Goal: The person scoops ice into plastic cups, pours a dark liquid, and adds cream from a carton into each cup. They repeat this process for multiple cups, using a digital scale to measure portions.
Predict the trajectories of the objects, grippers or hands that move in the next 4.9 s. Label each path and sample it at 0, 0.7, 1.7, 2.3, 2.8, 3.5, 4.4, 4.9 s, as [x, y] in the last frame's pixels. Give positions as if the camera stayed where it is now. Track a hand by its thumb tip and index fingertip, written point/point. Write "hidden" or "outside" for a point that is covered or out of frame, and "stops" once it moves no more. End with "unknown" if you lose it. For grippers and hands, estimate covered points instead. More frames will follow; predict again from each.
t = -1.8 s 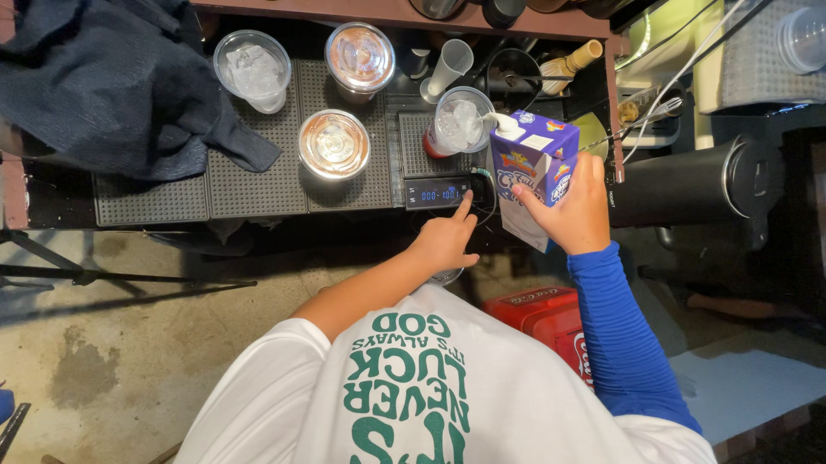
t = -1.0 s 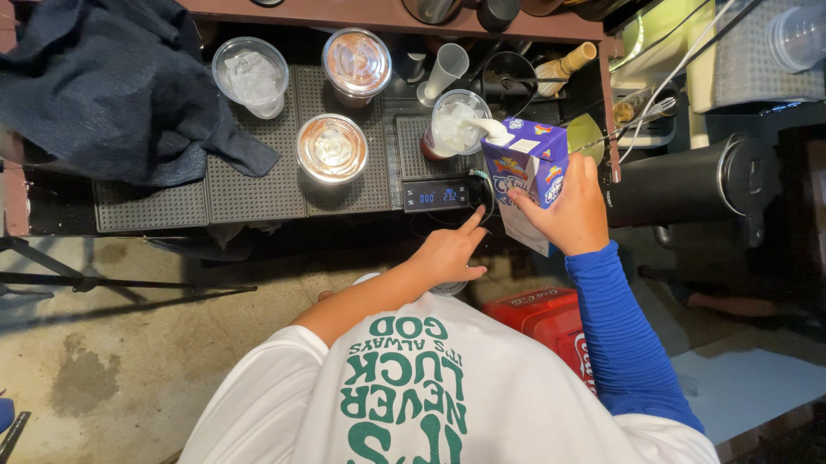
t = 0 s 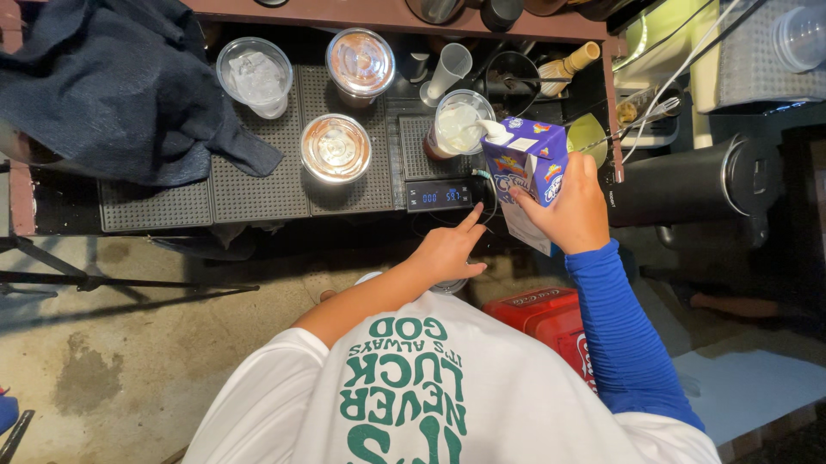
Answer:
purple cream carton: [525, 177] [531, 166] [216, 199] [200, 202] [180, 195] [180, 199] [159, 202] [159, 202]
left hand: [480, 269]/[478, 231] [498, 235]/[478, 173] [252, 226]/[161, 195] [236, 228]/[137, 189] [197, 237]/[126, 166] [203, 242]/[131, 179] [250, 234]/[219, 251] [275, 123]/[216, 48]
right hand: [513, 192]/[561, 160] [512, 183]/[560, 155] [215, 230]/[242, 181] [322, 161]/[325, 160] [462, 41]/[455, 39] [361, 188]/[307, 114] [323, 240]/[301, 191] [479, 178]/[483, 175]

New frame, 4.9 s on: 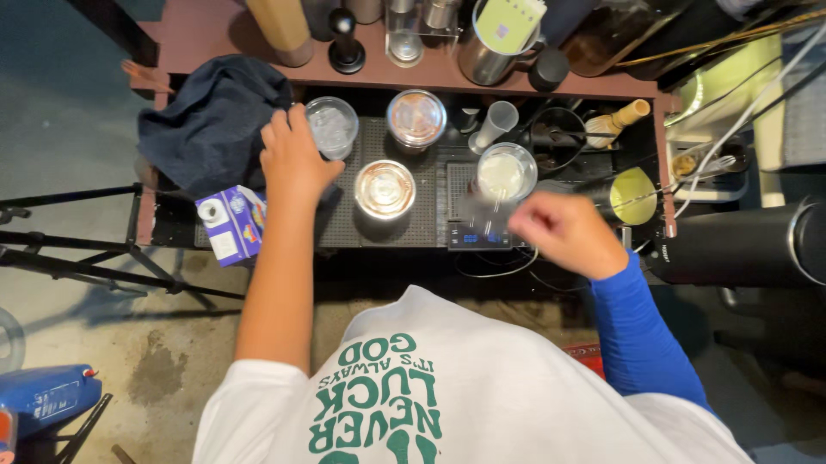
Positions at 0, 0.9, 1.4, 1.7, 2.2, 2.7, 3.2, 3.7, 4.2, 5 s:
open plastic cup with dark syrup, ice and cream: [505, 175] [505, 175] [505, 175] [505, 175] [505, 175] [490, 178] [470, 171] [373, 186] [376, 176] [382, 175]
clear plastic cup of ice: [329, 129] [316, 128] [335, 249] [363, 245] [385, 230] [397, 216] [393, 217] [432, 264] [445, 254] [499, 182]
lidded plastic cup of iced coffee: [385, 192] [383, 195] [336, 136] [325, 130] [332, 134] [339, 122] stops
left hand: [338, 167]/[299, 107] [334, 165]/[287, 101] [349, 287]/[311, 215] [374, 277]/[346, 214] [390, 262]/[372, 200] [401, 247]/[387, 185] [415, 243]/[361, 187] [440, 290]/[415, 240] [451, 281]/[431, 235] [505, 208]/[479, 155]
right hand: [514, 226]/[518, 223] [419, 231]/[360, 161] [370, 161]/[317, 110] [359, 157]/[302, 100] [351, 156]/[318, 101] [490, 209]/[487, 134] [474, 201]/[478, 138] [384, 219]/[369, 152] [386, 207]/[378, 148] [498, 210]/[512, 151]

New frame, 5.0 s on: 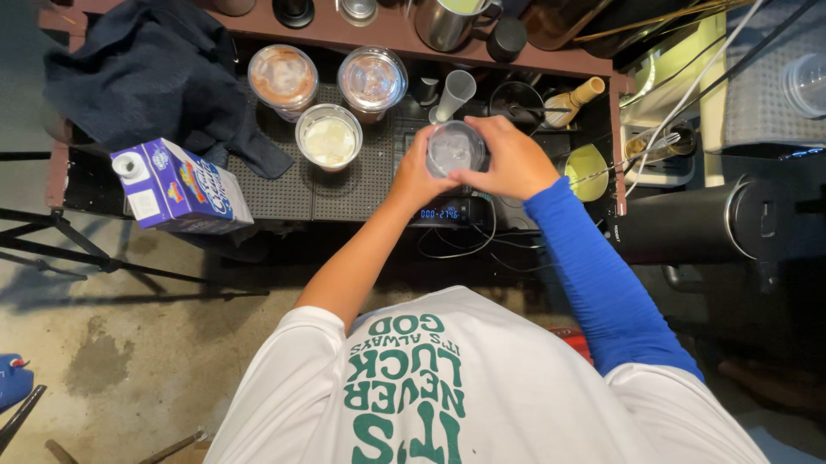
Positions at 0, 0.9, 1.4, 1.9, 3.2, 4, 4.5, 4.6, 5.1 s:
purple cream carton: [181, 189] [177, 189] [189, 200] [361, 216] [379, 200] [213, 176] [210, 175] [215, 171] [251, 168]
long twisted metal bar spoon: [622, 162] [622, 162] [622, 162] [622, 162] [622, 162] [623, 173] [642, 152] [631, 172] [634, 169]
left hand: [463, 180]/[436, 125] [213, 228]/[124, 147] [234, 230]/[153, 171] [379, 254]/[332, 181] [380, 231]/[329, 180] [224, 189]/[130, 172] [225, 198]/[127, 173] [231, 204]/[136, 175] [457, 261]/[450, 246]
right hand: [451, 176]/[466, 115] [488, 173]/[437, 133] [460, 185]/[465, 125] [496, 190]/[496, 183] [619, 203]/[611, 212] [632, 163]/[629, 167] [653, 146]/[644, 157] stops

